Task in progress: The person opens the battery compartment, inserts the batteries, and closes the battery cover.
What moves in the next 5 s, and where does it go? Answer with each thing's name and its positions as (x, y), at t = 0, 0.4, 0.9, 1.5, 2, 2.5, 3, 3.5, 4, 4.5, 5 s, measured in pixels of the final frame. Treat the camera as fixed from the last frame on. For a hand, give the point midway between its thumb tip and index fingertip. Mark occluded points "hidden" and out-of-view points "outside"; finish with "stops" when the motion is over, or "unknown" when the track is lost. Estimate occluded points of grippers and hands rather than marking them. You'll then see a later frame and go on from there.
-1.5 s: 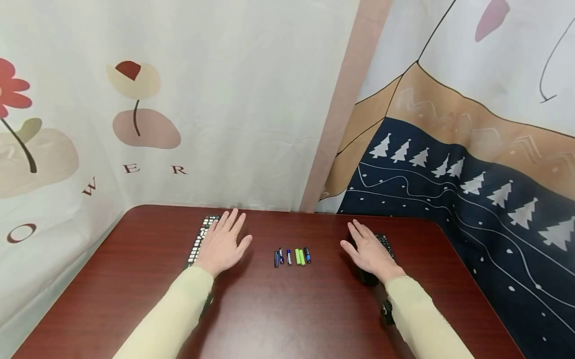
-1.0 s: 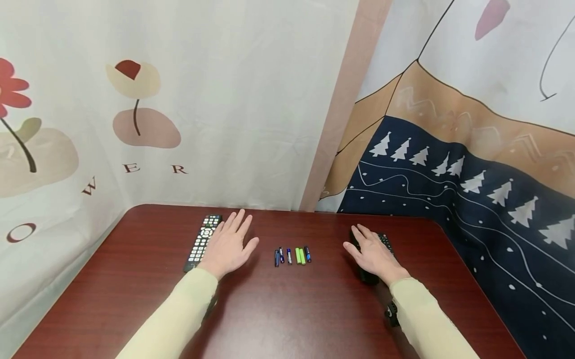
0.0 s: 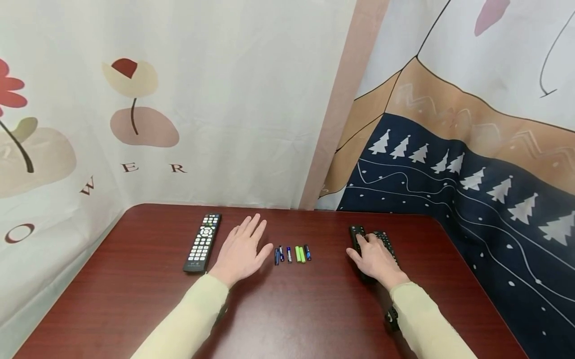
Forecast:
long black remote control: (363, 253) (363, 253) (362, 251) (357, 249) (347, 245) (340, 243) (334, 242) (328, 242) (323, 241) (319, 241) (317, 239)
right hand: (347, 243) (348, 246) (351, 245) (348, 241) (340, 237) (334, 235) (327, 235) (321, 235) (317, 234) (313, 233) (312, 231)

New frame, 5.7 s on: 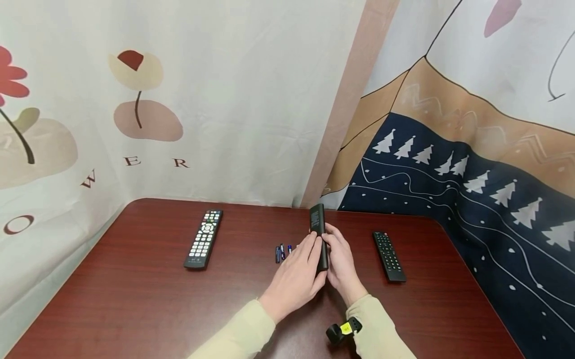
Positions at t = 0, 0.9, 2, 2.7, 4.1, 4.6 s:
left hand: (315, 254) (314, 256) (312, 257) (316, 263) (310, 264) (307, 265)

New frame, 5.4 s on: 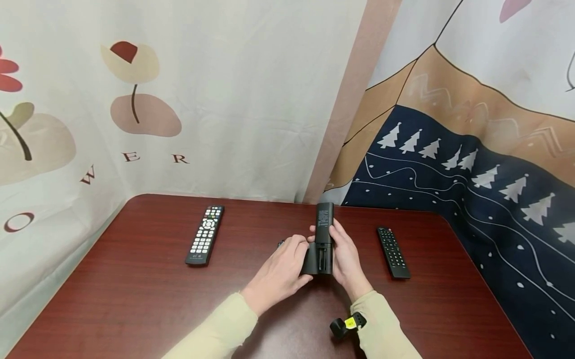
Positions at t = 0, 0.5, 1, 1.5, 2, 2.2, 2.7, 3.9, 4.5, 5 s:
black battery cover: (309, 259) (298, 256) (287, 253) (279, 253) (270, 252) (267, 252) (263, 253) (262, 256) hidden hidden
left hand: (301, 263) (290, 262) (279, 261) (270, 261) (263, 260) (260, 259) (256, 257) (261, 259) (269, 257) (274, 253)

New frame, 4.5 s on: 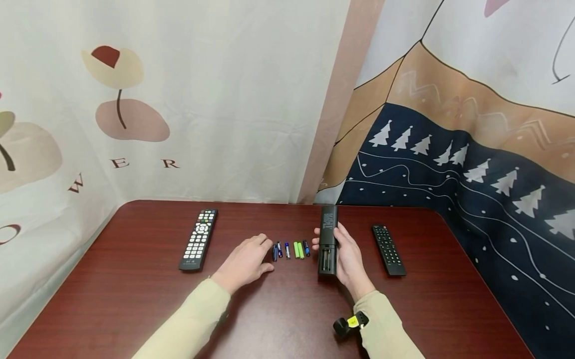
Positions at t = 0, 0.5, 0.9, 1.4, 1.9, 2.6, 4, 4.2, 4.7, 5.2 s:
dark blue battery: (275, 253) (275, 253) (276, 253) (275, 253) (273, 252) (279, 251) (302, 251) (303, 252) (309, 254) (314, 255)
left hand: (264, 260) (269, 255) (270, 255) (268, 256) (267, 255) (272, 255) (294, 253) (296, 254) (303, 255) (308, 257)

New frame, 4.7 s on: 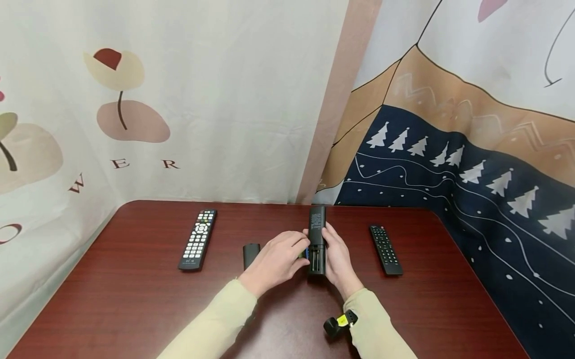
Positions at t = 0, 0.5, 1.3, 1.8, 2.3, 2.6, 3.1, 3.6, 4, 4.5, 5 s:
long black remote control: (317, 240) (317, 241) (317, 241) (318, 241) (318, 241) (319, 241) (321, 240) (323, 240) (327, 241) (330, 242) (334, 242)
dark blue battery: (307, 253) (311, 254) (314, 257) (315, 260) (316, 261) (317, 262) (319, 262) (320, 261) (323, 261) (327, 260) (331, 259)
left hand: (301, 254) (306, 256) (306, 259) (306, 262) (310, 267) (310, 266) (312, 267) (313, 268) (313, 270) (312, 264) (308, 257)
right hand: (313, 223) (313, 224) (313, 224) (314, 224) (314, 223) (315, 223) (317, 221) (319, 221) (323, 223) (327, 224) (332, 223)

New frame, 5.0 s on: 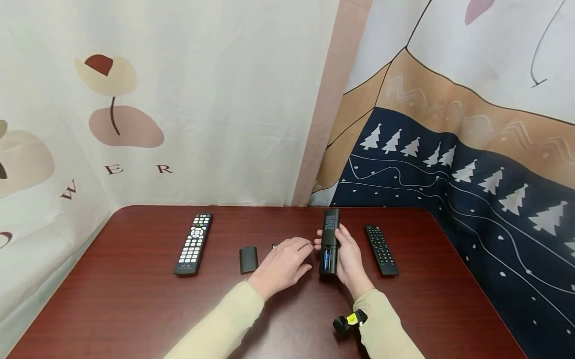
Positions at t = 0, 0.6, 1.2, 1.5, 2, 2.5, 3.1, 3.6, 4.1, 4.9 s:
left hand: (304, 259) (299, 258) (298, 256) (298, 256) (298, 255) (298, 254) (297, 252) stops

